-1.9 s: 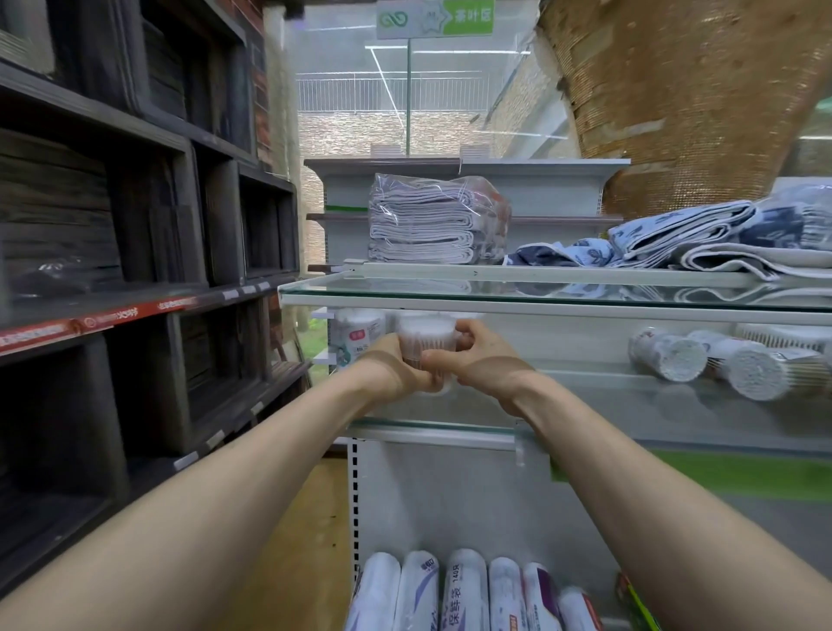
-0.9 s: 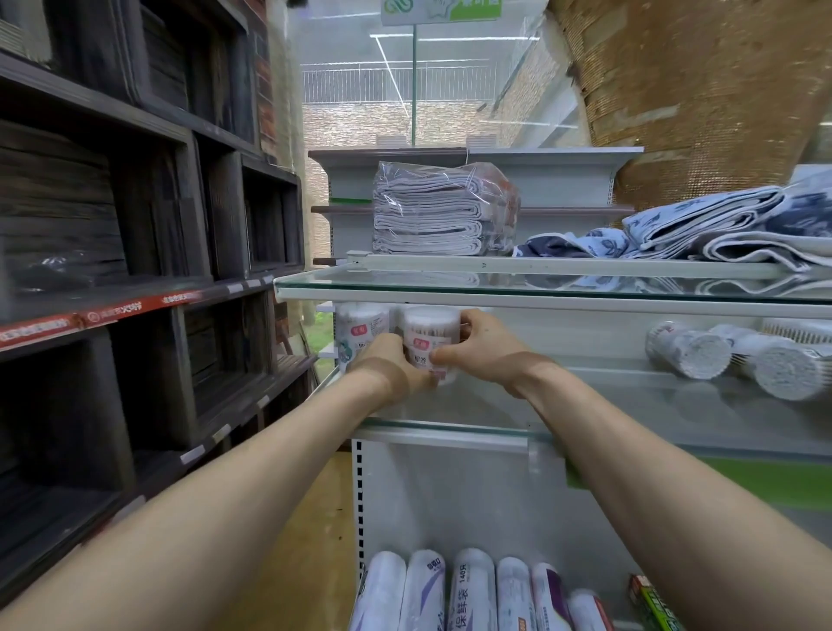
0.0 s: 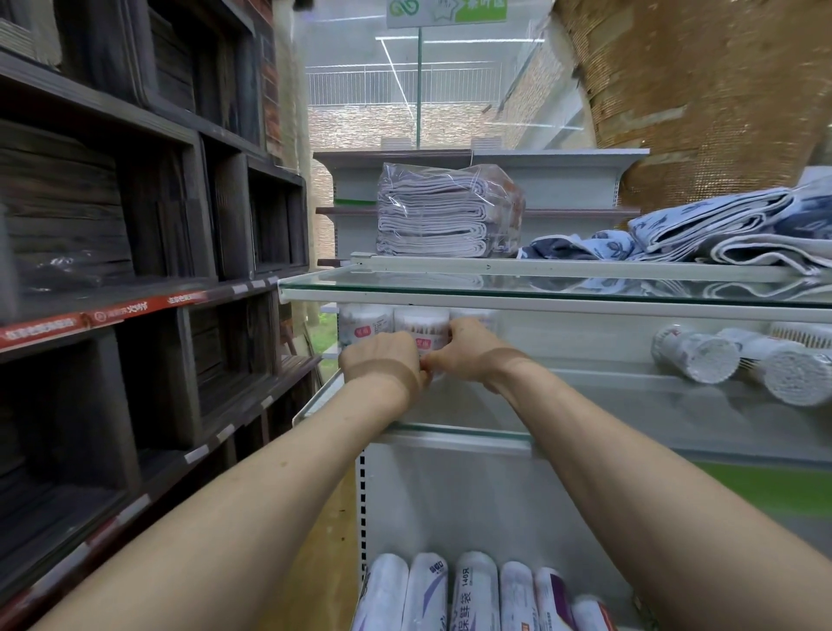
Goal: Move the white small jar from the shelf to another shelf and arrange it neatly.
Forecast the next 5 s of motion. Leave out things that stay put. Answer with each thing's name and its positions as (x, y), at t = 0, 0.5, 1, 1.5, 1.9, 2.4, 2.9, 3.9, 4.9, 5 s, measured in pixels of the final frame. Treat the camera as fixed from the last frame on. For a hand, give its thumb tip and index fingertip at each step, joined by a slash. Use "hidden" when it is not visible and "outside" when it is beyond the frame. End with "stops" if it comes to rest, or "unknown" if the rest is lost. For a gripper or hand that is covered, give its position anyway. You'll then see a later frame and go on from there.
small white cotton swab jar: (695, 353) (695, 353) (695, 353) (695, 353) (695, 353) (695, 353) (687, 340) (584, 338) (563, 345) (567, 346)
left hand: (430, 358)/(406, 361) (423, 356)/(402, 361) (398, 361)/(385, 371) (476, 362)/(457, 365) (600, 365)/(577, 358) (707, 366)/(676, 351) (642, 361)/(625, 350) (577, 322)/(576, 346) (584, 373)/(564, 331) (587, 377)/(569, 329)
right hand: (420, 363)/(424, 357) (416, 362)/(420, 357) (418, 363)/(434, 355) (484, 362)/(504, 349) (615, 364)/(631, 359) (776, 375)/(792, 383) (702, 347)/(716, 355) (571, 348)/(565, 347) (571, 358)/(570, 325) (568, 334)/(578, 319)

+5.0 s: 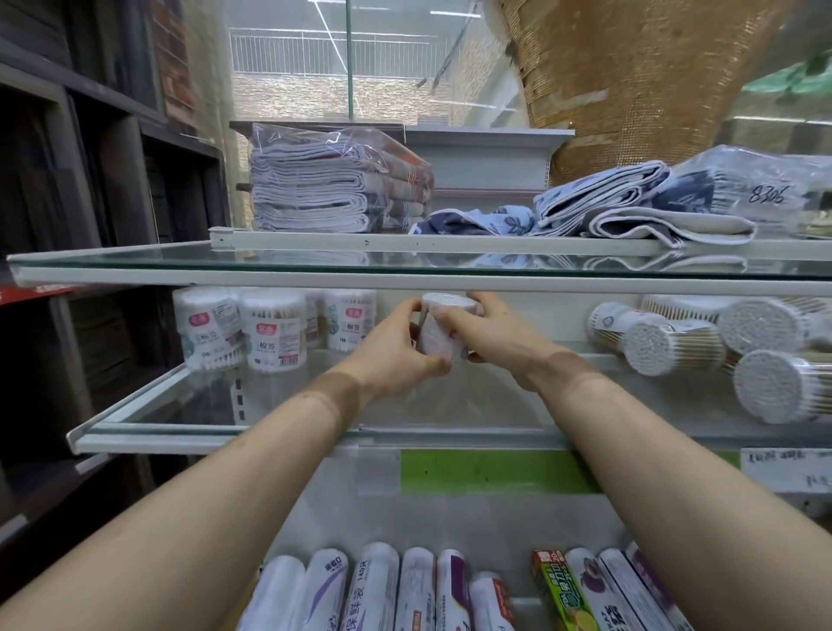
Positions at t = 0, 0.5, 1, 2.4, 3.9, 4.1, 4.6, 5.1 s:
small white cotton swab jar: (445, 327) (447, 328) (441, 326) (428, 326) (407, 313) stops
left hand: (454, 360)/(441, 308) (461, 362)/(449, 312) (452, 359)/(433, 319) (438, 343)/(434, 305) (386, 323)/(381, 331) (417, 330)/(412, 336) (503, 339)/(497, 341) (536, 340)/(532, 338)
right hand: (437, 313)/(457, 297) (461, 303)/(440, 317) (459, 300)/(430, 310) (425, 349)/(422, 327) (430, 331)/(449, 329) (463, 340)/(480, 345) (554, 350)/(551, 357) (643, 340)/(617, 324)

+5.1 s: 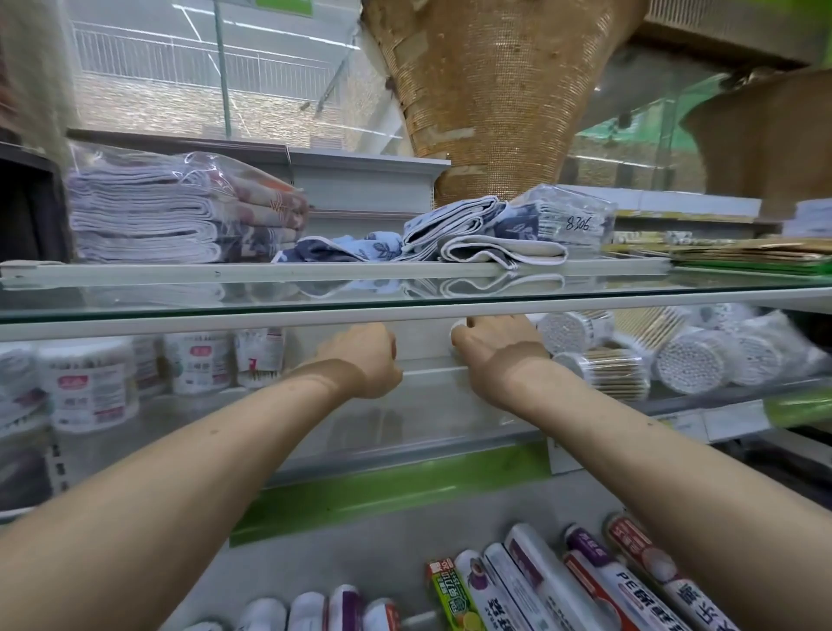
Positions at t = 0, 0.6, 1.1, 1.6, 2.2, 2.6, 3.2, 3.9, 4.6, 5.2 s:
round cotton swab jar with red logo: (504, 355) (496, 355) (442, 361) (377, 372) (327, 370) (301, 370) (288, 378) (274, 362) (313, 350) (312, 351)
left hand: (393, 362)/(391, 360) (390, 364)/(383, 347) (363, 369)/(357, 355) (383, 405)/(372, 347) (292, 341)/(298, 379) (289, 350)/(290, 346) (284, 403)/(285, 371) (276, 394)/(276, 387) (305, 360)/(292, 354) (305, 355)/(295, 354)
right hand: (480, 353)/(462, 341) (492, 349)/(476, 327) (426, 328)/(429, 353) (381, 333)/(377, 377) (339, 332)/(331, 366) (299, 391)/(314, 383) (287, 418)/(288, 393) (277, 399)/(287, 392) (308, 374)/(314, 370) (324, 362)/(332, 348)

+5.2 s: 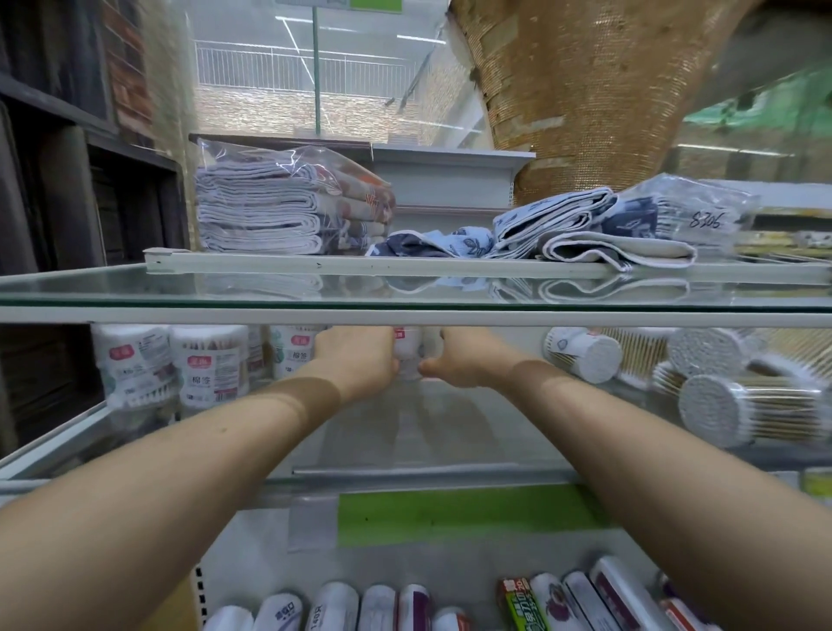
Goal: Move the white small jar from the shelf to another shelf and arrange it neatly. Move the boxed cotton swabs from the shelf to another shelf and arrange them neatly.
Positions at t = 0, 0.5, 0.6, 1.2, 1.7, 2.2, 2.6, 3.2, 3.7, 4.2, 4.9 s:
round cotton swab jar with red logo: (746, 410) (746, 410) (746, 410) (721, 404) (705, 400) (692, 391) (692, 404) (506, 380) (431, 370) (400, 368) (353, 356)
left hand: (400, 351)/(389, 350) (515, 365)/(500, 374) (542, 370)/(526, 382) (630, 397)/(612, 397) (651, 404)/(629, 387) (655, 409)/(626, 367) (673, 447)/(644, 349) (496, 397)/(494, 364) (426, 387)/(438, 385) (402, 391)/(402, 371) (354, 390)/(354, 370)
right hand: (418, 360)/(425, 346) (542, 376)/(557, 389) (577, 381)/(590, 390) (816, 399)/(758, 350) (776, 429)/(731, 366) (740, 423)/(720, 354) (748, 354)/(718, 385) (528, 366)/(516, 383) (431, 391)/(423, 390) (393, 416)/(393, 382) (342, 396)/(350, 378)

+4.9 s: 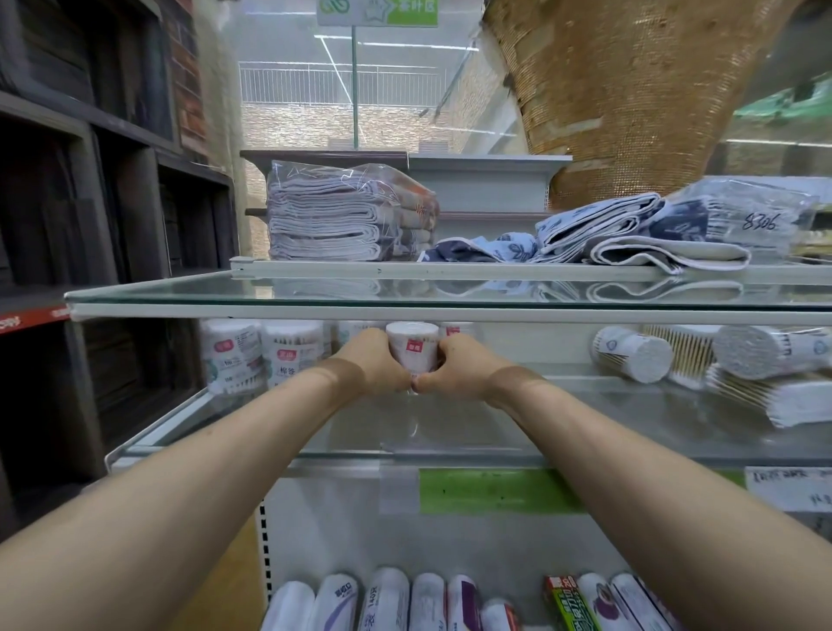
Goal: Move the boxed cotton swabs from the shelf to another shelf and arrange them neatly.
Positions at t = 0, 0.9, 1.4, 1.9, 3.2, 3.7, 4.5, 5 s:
round cotton swab jar with red logo: (632, 353) (632, 353) (632, 353) (621, 347) (590, 375) (530, 372) (499, 367) (498, 373)
left hand: (417, 384)/(415, 366) (475, 376)/(467, 373) (605, 371)/(584, 337) (590, 365)/(576, 327) (562, 359)/(566, 357) (518, 347)/(511, 366) (489, 350)/(479, 368) (503, 369)/(494, 357)
right hand: (406, 388)/(411, 374) (475, 367)/(477, 364) (607, 369)/(602, 366) (628, 351)/(636, 348) (628, 332)/(591, 376) (537, 354)/(523, 361) (514, 348)/(485, 364) (502, 353)/(482, 371)

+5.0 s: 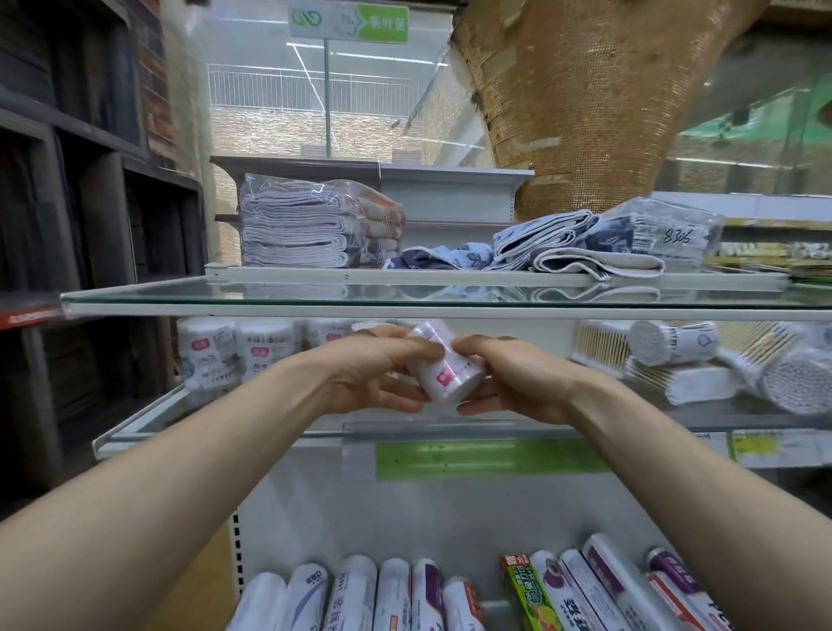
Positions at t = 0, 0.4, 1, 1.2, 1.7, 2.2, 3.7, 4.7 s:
round cotton swab jar with red logo: (445, 363) (444, 363) (432, 362) (431, 360) (422, 350) (421, 349) (436, 354) (436, 354)
round cotton swab jar with white label: (673, 342) (673, 342) (673, 342) (673, 342) (673, 342) (673, 342) (677, 342) (666, 357)
left hand: (447, 358)/(442, 350) (441, 395)/(434, 355) (449, 398)/(419, 393) (448, 392)/(420, 390) (427, 367)/(400, 370) (422, 362)/(403, 366) (634, 365)/(611, 342) (613, 375)/(585, 352)
right hand: (448, 346)/(431, 361) (444, 324)/(442, 355) (432, 379)/(429, 364) (424, 381)/(427, 368) (421, 374)/(422, 362) (421, 370)/(421, 359) (702, 370)/(715, 342) (685, 366)/(675, 314)

